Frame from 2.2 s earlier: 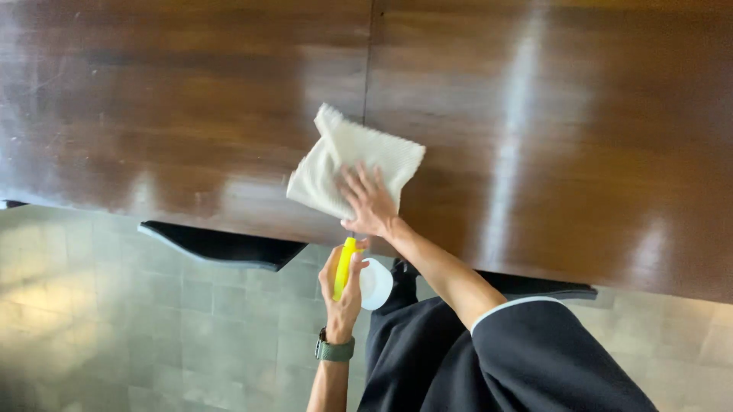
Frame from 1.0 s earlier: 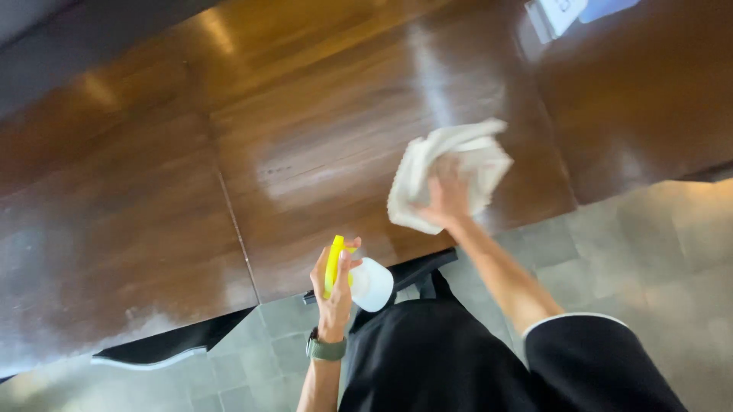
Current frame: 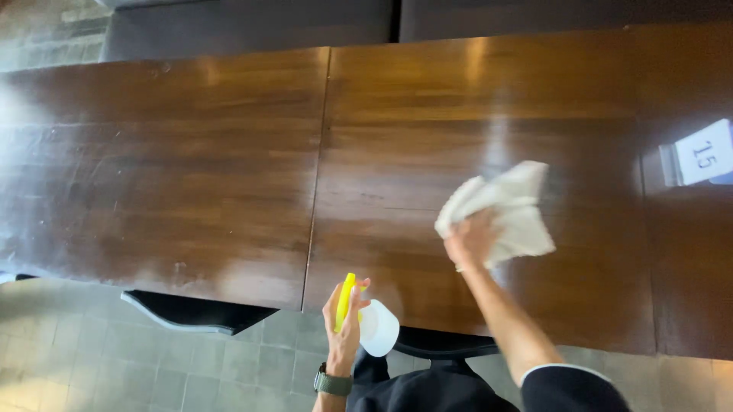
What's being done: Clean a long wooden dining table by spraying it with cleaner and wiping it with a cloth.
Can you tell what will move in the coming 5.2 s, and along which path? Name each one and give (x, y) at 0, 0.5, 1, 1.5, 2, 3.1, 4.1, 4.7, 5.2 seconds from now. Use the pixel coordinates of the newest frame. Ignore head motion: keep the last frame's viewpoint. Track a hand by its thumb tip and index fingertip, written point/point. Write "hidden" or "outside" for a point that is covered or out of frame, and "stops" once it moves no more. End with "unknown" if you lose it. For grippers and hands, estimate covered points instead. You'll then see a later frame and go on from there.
white cleaning cloth: (499, 215) (402, 263) (556, 170) (392, 129) (654, 141) (648, 260) (346, 239) (320, 255) (433, 240)
white spray bottle with yellow trigger: (366, 319) (374, 296) (373, 264) (382, 252) (401, 250) (412, 282) (246, 397) outside (294, 390)
left hand: (352, 285)/(361, 280) (366, 263)/(375, 260) (365, 239)/(373, 234) (369, 235)/(376, 233) (393, 234)/(398, 229) (406, 259)/(411, 256) (224, 371)/(238, 357) (193, 406)/(206, 401) (321, 345)/(319, 345)
right hand: (447, 225)/(466, 219) (401, 287)/(387, 254) (518, 152)/(557, 144) (388, 129)/(395, 104) (625, 130)/(674, 126) (603, 254)/(650, 256) (332, 253)/(333, 243) (327, 241)/(317, 231) (465, 256)/(456, 212)

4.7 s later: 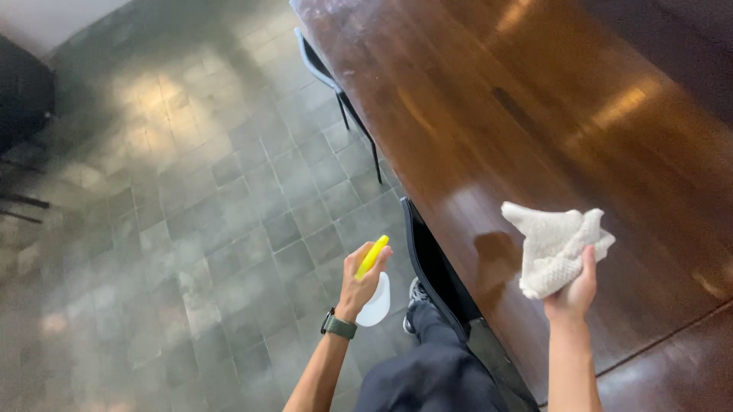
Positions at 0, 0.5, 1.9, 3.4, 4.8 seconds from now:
white cleaning cloth: (558, 247) outside outside outside (597, 386)
white spray bottle with yellow trigger: (372, 286) (438, 310) (404, 290) (433, 267) (458, 326)
left hand: (389, 248)/(389, 252) (498, 307)/(481, 301) (432, 244)/(420, 250) (489, 236)/(470, 243) (501, 323)/(493, 324)
right hand: (592, 248)/(572, 228) outside outside outside (581, 398)/(615, 397)

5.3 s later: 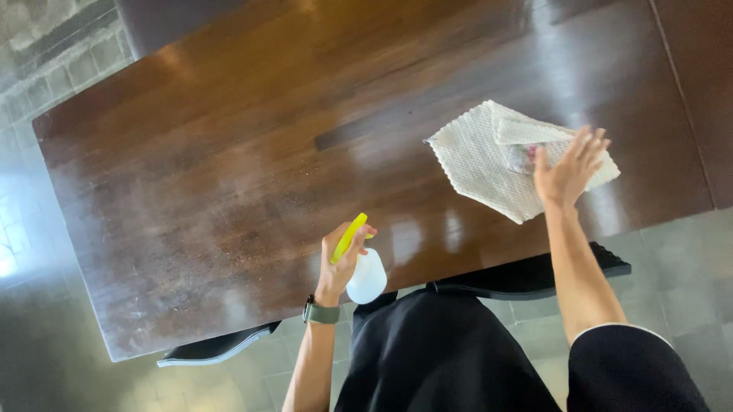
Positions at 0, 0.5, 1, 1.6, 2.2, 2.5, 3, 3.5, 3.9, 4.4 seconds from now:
white cleaning cloth: (518, 158) (563, 136) (396, 102) (441, 150) (645, 119) (611, 157) (383, 154) (385, 199) (526, 208) (644, 172)
white spray bottle with yellow trigger: (361, 264) (358, 241) (362, 248) (372, 239) (403, 212) (392, 227) (352, 241) (348, 257) (384, 251) (401, 236)
left hand: (364, 229)/(372, 229) (361, 212)/(369, 210) (354, 229)/(363, 223) (367, 214)/(374, 215) (400, 189)/(405, 190) (389, 199)/(397, 200) (345, 220)/(353, 218) (342, 230)/(351, 229) (373, 223)/(381, 219) (388, 211)/(396, 206)
right hand: (536, 150)/(589, 132) (529, 119)/(584, 113) (360, 109)/(374, 87) (425, 163)/(430, 127) (613, 118)/(660, 101) (578, 147)/(631, 147) (349, 177)/(364, 139) (379, 227)/(367, 198) (506, 226)/(518, 190) (560, 160)/(603, 140)

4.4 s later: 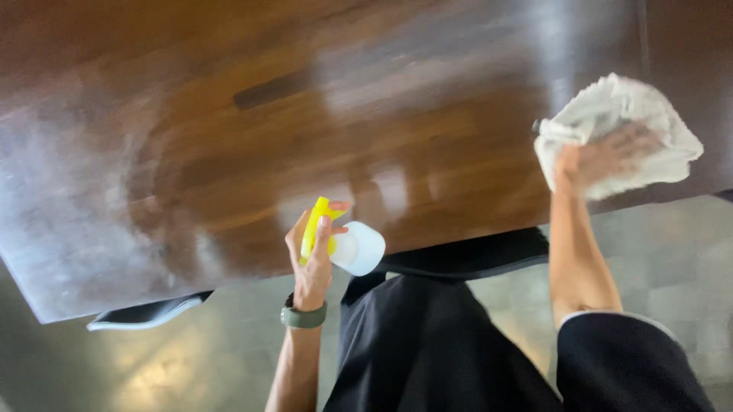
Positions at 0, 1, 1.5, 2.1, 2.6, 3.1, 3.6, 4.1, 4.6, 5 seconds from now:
white cleaning cloth: (616, 135) (573, 94) (566, 58) (238, 106) outside outside (298, 95) (579, 81) (297, 163) (555, 131)
white spray bottle with yellow trigger: (345, 243) (356, 236) (337, 233) (266, 213) (262, 196) (279, 191) (291, 228) (305, 235) (260, 277) (324, 258)
left hand: (324, 219)/(338, 209) (336, 209)/(349, 203) (319, 209)/(334, 202) (242, 194)/(262, 185) (238, 181)/(264, 175) (262, 172)/(284, 165) (274, 203)/(289, 191) (295, 216)/(302, 202) (244, 250)/(249, 235) (302, 233)/(313, 222)
right hand: (526, 130)/(572, 102) (546, 103)/(580, 74) (519, 49)/(583, 41) (237, 140)/(218, 101) outside outside (317, 117)/(297, 76) (515, 84)/(576, 59) (311, 202)/(296, 165) (528, 156)/(574, 127)

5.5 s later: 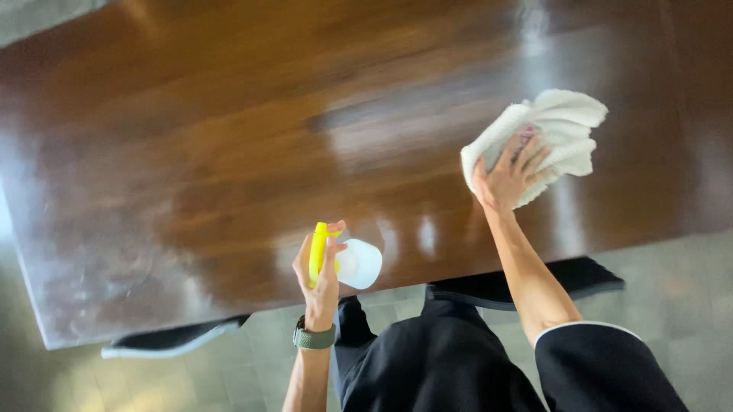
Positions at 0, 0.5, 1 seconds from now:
white cleaning cloth: (534, 144) (343, 178) (387, 221)
white spray bottle with yellow trigger: (345, 261) (325, 272) (296, 282)
left hand: (329, 237)/(336, 229) (306, 252)/(312, 243) (273, 260)/(282, 250)
right hand: (478, 157)/(520, 134) (334, 226)/(333, 189) (398, 265)/(387, 222)

